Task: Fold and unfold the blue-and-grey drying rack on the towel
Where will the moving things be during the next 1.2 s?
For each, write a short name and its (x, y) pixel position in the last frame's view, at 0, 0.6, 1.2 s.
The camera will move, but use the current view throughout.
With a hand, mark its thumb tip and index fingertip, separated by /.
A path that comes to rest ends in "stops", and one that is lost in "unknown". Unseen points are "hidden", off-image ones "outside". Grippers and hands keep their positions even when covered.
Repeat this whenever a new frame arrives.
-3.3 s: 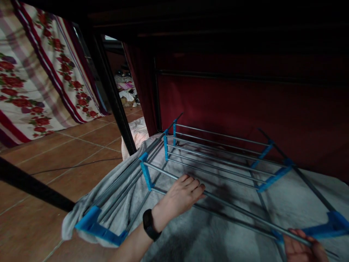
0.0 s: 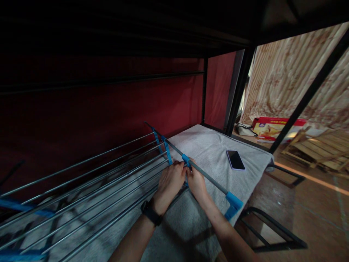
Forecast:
grey metal rod: (124, 213) (121, 217) (113, 225)
blue-and-grey drying rack: (120, 189) (118, 193) (111, 199)

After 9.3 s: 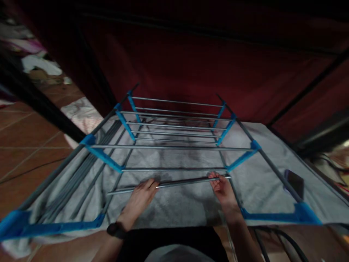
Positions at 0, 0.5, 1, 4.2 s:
grey metal rod: (172, 184) (179, 185) (178, 187) (184, 189)
left hand: (155, 189)/(159, 186) (163, 190)/(161, 188) (166, 191)/(163, 190) (128, 191)/(133, 186)
right hand: (218, 176)/(219, 176) (215, 192)/(210, 189) (211, 191)/(207, 195) (235, 185)/(235, 185)

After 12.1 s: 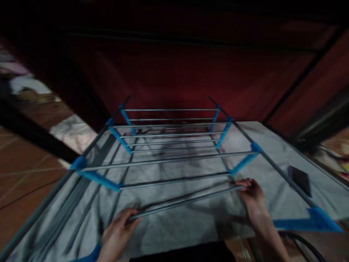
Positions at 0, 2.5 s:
grey metal rod: (184, 203) (167, 220)
right hand: (246, 181)/(249, 183) (146, 160)/(142, 157)

